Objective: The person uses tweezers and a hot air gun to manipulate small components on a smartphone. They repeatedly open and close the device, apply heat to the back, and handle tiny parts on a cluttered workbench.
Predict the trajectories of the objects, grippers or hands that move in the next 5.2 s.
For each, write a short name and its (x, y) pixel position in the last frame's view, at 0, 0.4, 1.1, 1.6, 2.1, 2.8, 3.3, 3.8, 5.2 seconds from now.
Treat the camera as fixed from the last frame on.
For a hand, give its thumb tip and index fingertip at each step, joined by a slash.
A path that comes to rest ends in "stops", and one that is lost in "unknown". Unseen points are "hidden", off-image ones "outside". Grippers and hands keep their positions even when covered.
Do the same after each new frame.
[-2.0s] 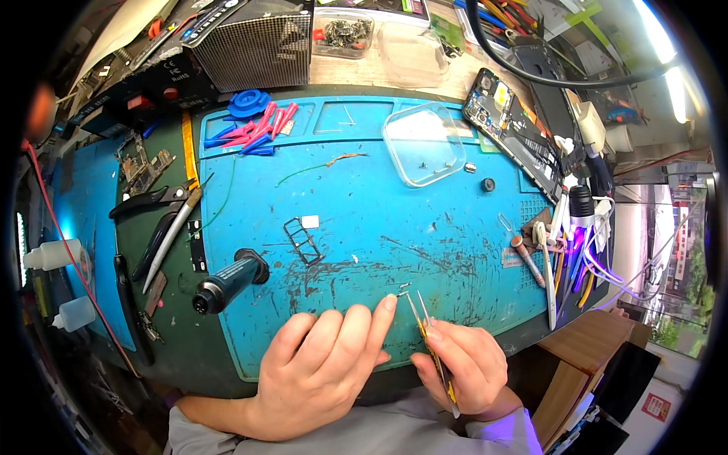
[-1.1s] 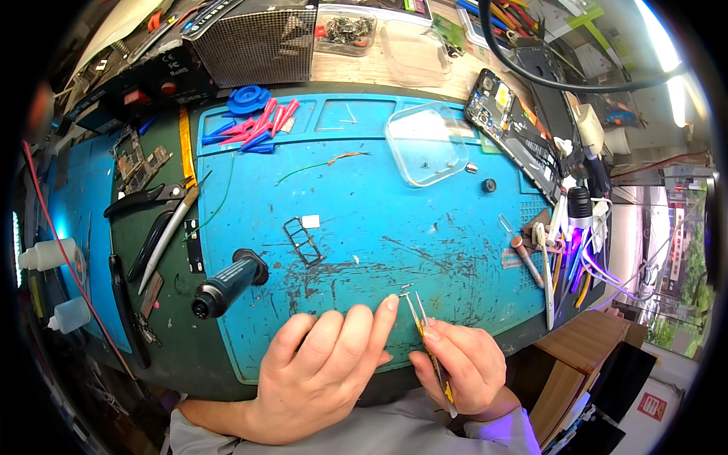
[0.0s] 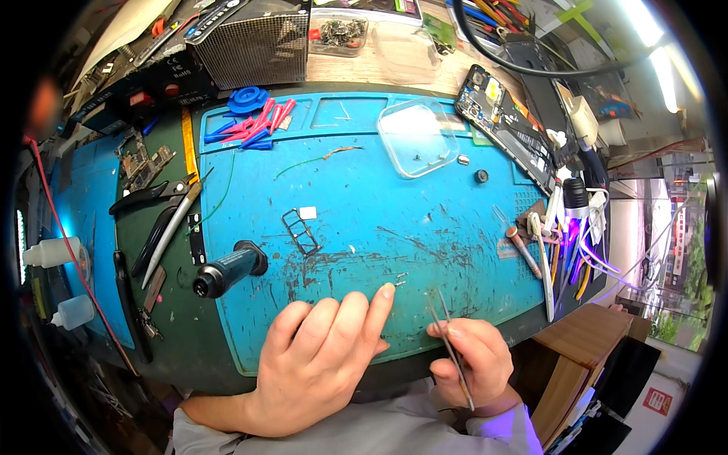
metal tweezers with yellow tape: (452, 350) (515, 290) (442, 174) (437, 177) (450, 207) stops
white wiping cloth: (597, 212) (597, 212) (597, 212) (597, 212) (597, 212) (603, 229) (429, 274) (412, 265) (423, 263)
left hand: (374, 341)/(380, 297) (358, 330)/(375, 287) (363, 319)/(381, 284) (359, 317)/(378, 281) (351, 316)/(367, 278) (359, 319)/(381, 284) (363, 326)/(385, 286) stops
right hand: (417, 359)/(441, 328) (512, 297)/(521, 277) (433, 187)/(444, 160) (426, 187)/(439, 158) (488, 178)/(500, 163) (561, 194)/(565, 194) (445, 299)/(444, 289) (427, 298)/(418, 279) (436, 304)/(422, 278)

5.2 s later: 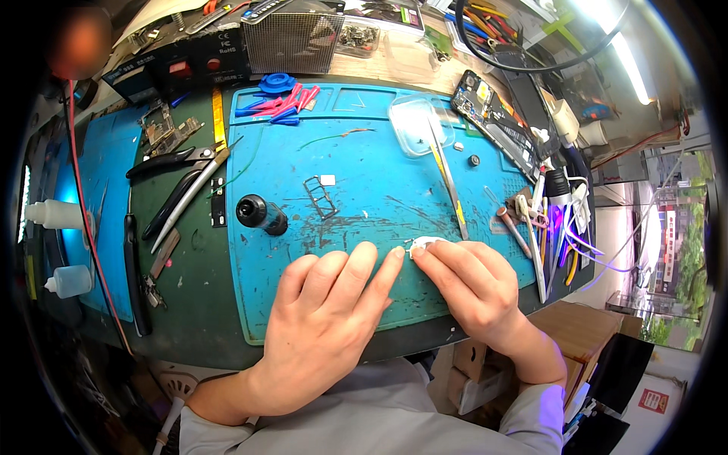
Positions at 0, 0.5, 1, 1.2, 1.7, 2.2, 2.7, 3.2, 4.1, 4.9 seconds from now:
metal tweezers with yellow tape: (448, 182) (448, 182) (448, 182) (448, 182) (448, 182) (477, 190) (452, 318) (439, 315) stops
white wiping cloth: (423, 243) (426, 242) (428, 241) (429, 243) (483, 227) stops
left hand: (367, 305)/(396, 258) (368, 302)/(389, 257) (368, 299)/(389, 258) (367, 297)/(392, 258) (366, 294)/(393, 255) (371, 291)/(393, 254) (359, 300)/(393, 257) (358, 312)/(392, 266) (356, 316)/(389, 268) (361, 303)/(387, 263)
right hand: (437, 279)/(425, 251) (443, 268)/(427, 252) (445, 271)/(428, 252) (446, 272)/(430, 255) (485, 206)/(491, 179) (477, 182)/(460, 165) (424, 319)/(441, 293) (419, 314)/(427, 289) stops

